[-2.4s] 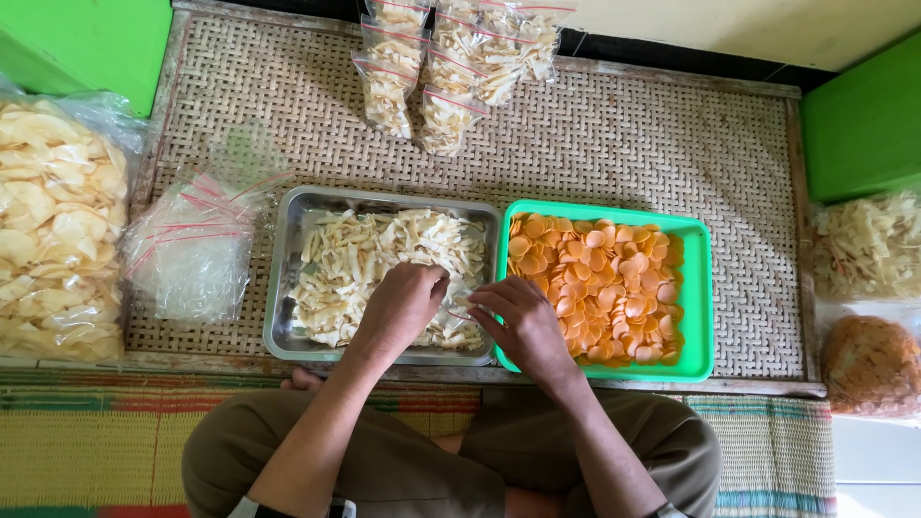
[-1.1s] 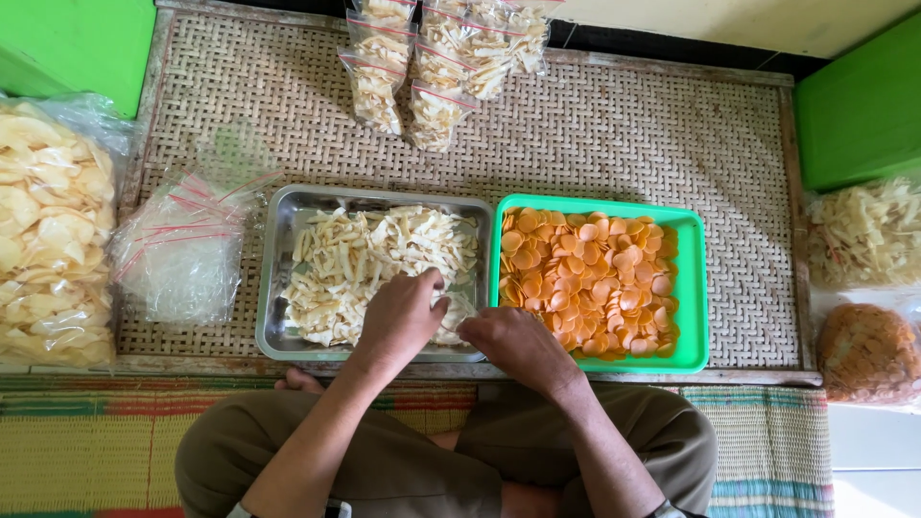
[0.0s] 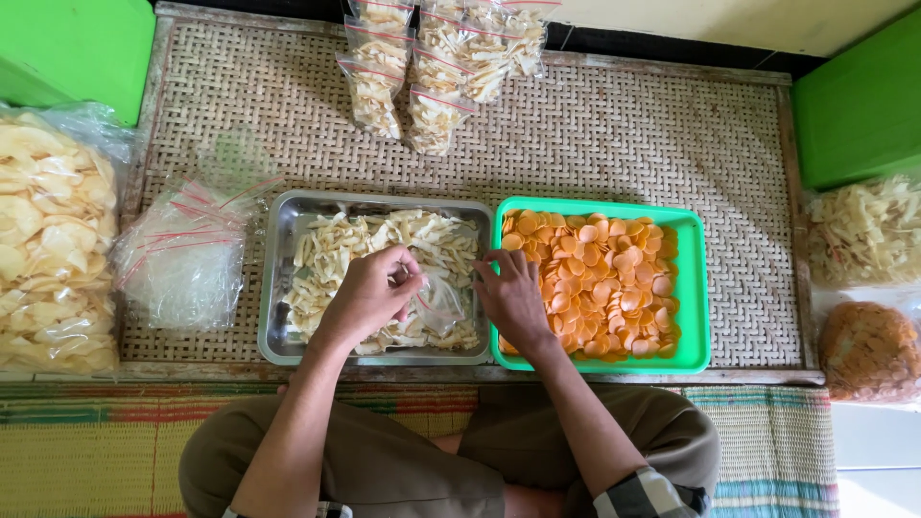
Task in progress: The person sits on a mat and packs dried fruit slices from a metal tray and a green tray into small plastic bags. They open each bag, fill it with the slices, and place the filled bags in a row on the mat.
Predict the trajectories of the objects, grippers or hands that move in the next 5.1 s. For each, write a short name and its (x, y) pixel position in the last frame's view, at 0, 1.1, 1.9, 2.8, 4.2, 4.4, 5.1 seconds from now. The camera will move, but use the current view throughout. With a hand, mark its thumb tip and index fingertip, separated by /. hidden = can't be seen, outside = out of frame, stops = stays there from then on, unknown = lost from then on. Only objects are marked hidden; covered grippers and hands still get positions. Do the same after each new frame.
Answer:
small clear zip bag with red seal: (439, 299) (443, 295) (455, 316) (443, 292) (445, 296) (436, 293) (437, 295)
left hand: (423, 280)/(418, 276) (424, 282)/(426, 285) (456, 291)/(455, 296) (423, 272)/(428, 269) (426, 278)/(434, 274) (415, 276)/(423, 270) (418, 279)/(426, 281)
right hand: (477, 284)/(475, 267) (471, 281)/(470, 276) (471, 315)/(473, 325) (480, 294)/(466, 291) (483, 272)/(475, 274) (478, 279)/(471, 262) (475, 280)/(476, 279)

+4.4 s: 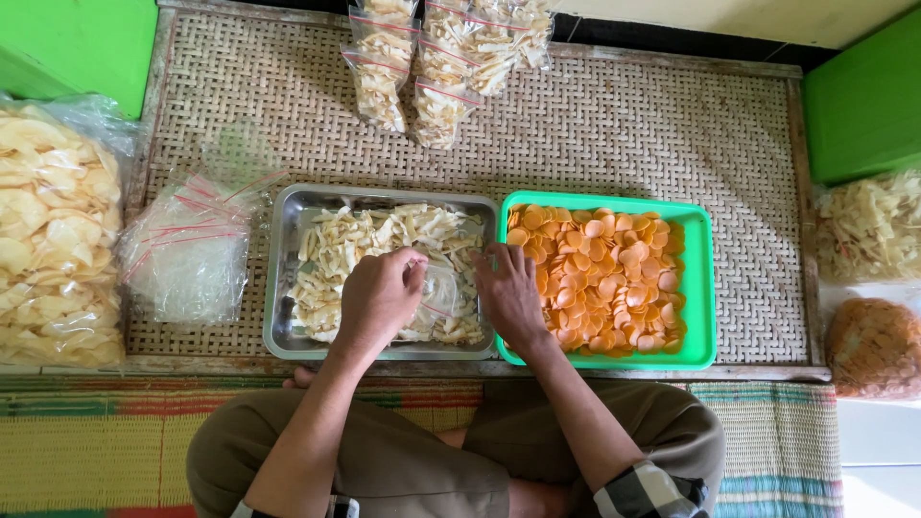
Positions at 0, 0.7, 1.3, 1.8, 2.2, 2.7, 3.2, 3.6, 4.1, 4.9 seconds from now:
small clear zip bag with red seal: (439, 289) (441, 291) (463, 302) (457, 296) (439, 286) (436, 278) (440, 283) (450, 284) (465, 300) (458, 289)
left hand: (419, 272)/(426, 266) (421, 275)/(429, 277) (450, 277)/(448, 283) (440, 283)/(443, 286) (424, 269)/(425, 265) (420, 258)/(423, 261) (423, 267)/(429, 264) (431, 273)/(432, 278) (454, 282)/(450, 302) (437, 279)/(440, 294)
right hand: (481, 275)/(475, 258) (478, 275)/(480, 275) (481, 309)/(480, 307) (488, 288)/(478, 283) (475, 310)/(472, 305) (466, 317)/(469, 318) (466, 315)/(471, 316) (482, 314)/(488, 310) (486, 309)/(489, 309) (503, 280)/(498, 270)

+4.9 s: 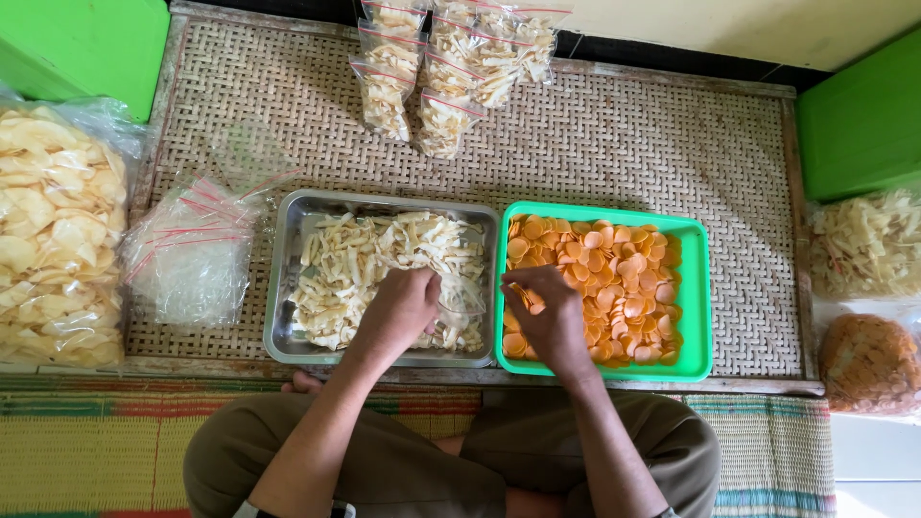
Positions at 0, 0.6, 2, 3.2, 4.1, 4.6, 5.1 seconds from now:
small clear zip bag with red seal: (458, 295) (443, 289) (463, 303) (465, 312) (435, 277) (440, 279) (444, 282)
left hand: (437, 285)/(439, 300) (425, 271)/(426, 272) (452, 284)/(454, 290) (460, 290)/(460, 288) (412, 261)/(417, 256) (416, 260)/(421, 252) (424, 263)/(428, 260)
right hand: (502, 287)/(497, 278) (455, 337)/(455, 331) (473, 309)/(479, 308) (475, 325)/(473, 324) (443, 336)/(434, 318) (434, 336)/(436, 331) (435, 332)/(437, 331)

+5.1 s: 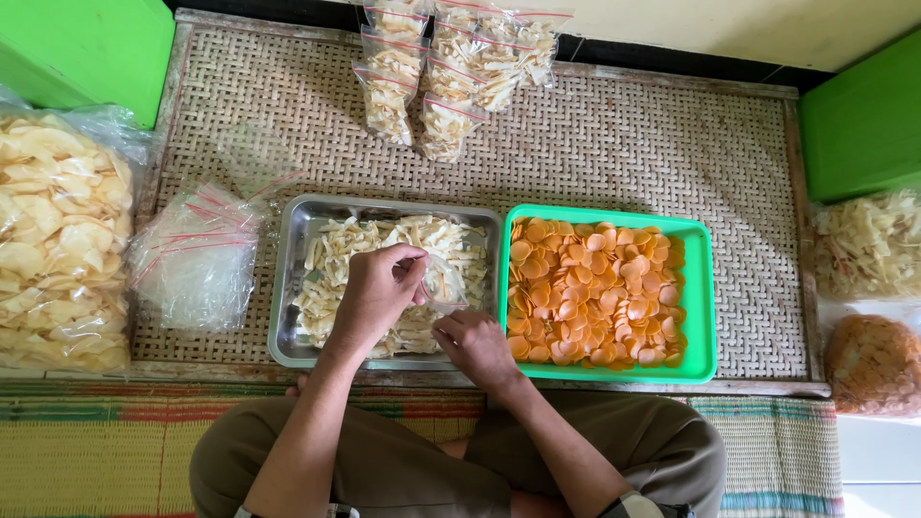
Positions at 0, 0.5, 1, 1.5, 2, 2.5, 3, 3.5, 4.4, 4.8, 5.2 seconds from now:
small clear zip bag with red seal: (443, 282) (465, 299) (474, 310) (470, 313) (471, 308) (458, 287) (458, 286) (461, 287) (463, 296) (473, 300) (478, 306)
left hand: (423, 264)/(428, 261) (451, 284)/(455, 283) (468, 291)/(468, 298) (457, 298)/(460, 298) (459, 298)/(464, 286) (433, 269)/(441, 266) (438, 268)/(446, 270) (441, 269)/(449, 271) (446, 280)/(453, 280) (460, 282)/(461, 282) (463, 287)/(465, 292)
right hand: (435, 333)/(437, 332) (503, 342)/(501, 334) (487, 319)/(491, 317) (485, 313)/(491, 315) (477, 317)/(479, 321) (485, 335)/(485, 336) (439, 337)/(438, 332) (429, 337)/(430, 328) (508, 329)/(508, 325) (497, 305)/(501, 307) (500, 305)/(503, 308)

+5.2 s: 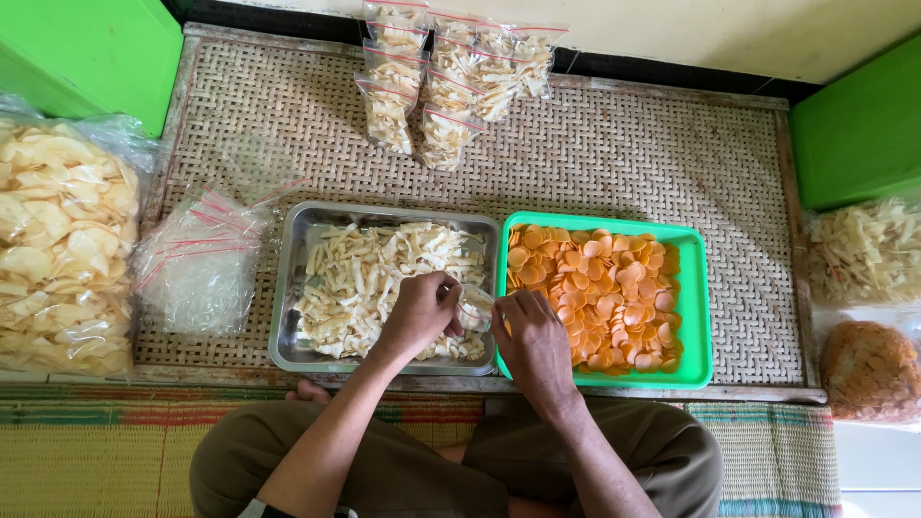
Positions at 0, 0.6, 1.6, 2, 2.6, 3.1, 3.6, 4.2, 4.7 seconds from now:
small clear zip bag with red seal: (475, 311) (473, 313) (469, 309) (476, 310) (471, 314) (463, 305) (464, 293) stops
left hand: (461, 292)/(463, 297) (465, 296)/(465, 303) (455, 297)/(459, 304) (466, 298)/(464, 296) (462, 295)/(454, 300) (453, 284)/(450, 292) (446, 280)/(450, 281) (445, 280)/(449, 278) (449, 286)/(452, 289)
right hand: (497, 310)/(500, 312) (492, 311)/(496, 313) (484, 310)/(481, 304) (481, 324)/(482, 328) (480, 328)/(495, 343) (483, 340)/(482, 320) (437, 343)/(429, 332) (439, 338)/(446, 342) (452, 335)/(457, 344)

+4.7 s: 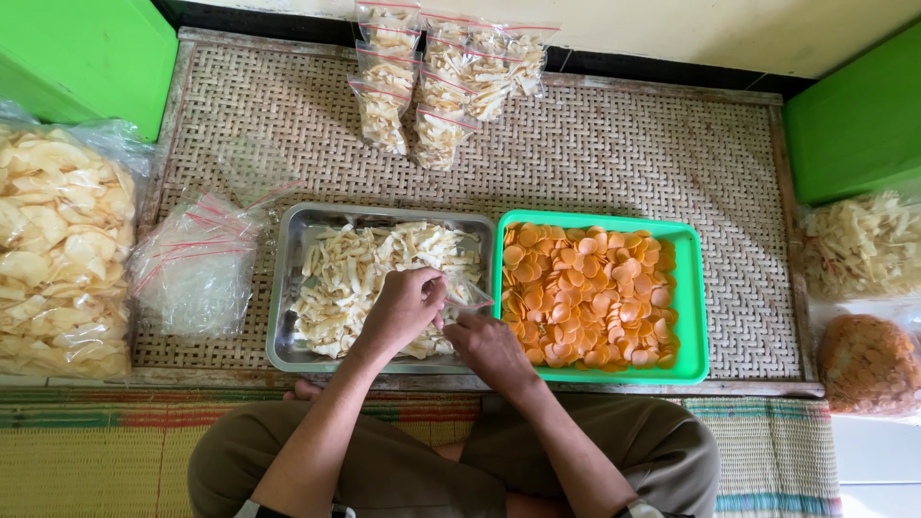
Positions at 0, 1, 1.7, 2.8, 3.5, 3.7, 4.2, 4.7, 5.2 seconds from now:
small clear zip bag with red seal: (463, 296) (472, 306) (474, 309) (466, 315) (464, 298) stops
left hand: (446, 286)/(450, 289) (462, 296)/(461, 301) (464, 301)/(460, 305) (453, 295)/(455, 292) (447, 282)/(448, 289) stops
right hand: (451, 335)/(456, 344) (485, 311)/(489, 314) (484, 313)/(494, 313) (475, 338)/(489, 343) (468, 355)/(464, 344) (444, 352)/(442, 341) (441, 342)/(443, 340) (435, 347)/(439, 344) (445, 347)/(449, 343)

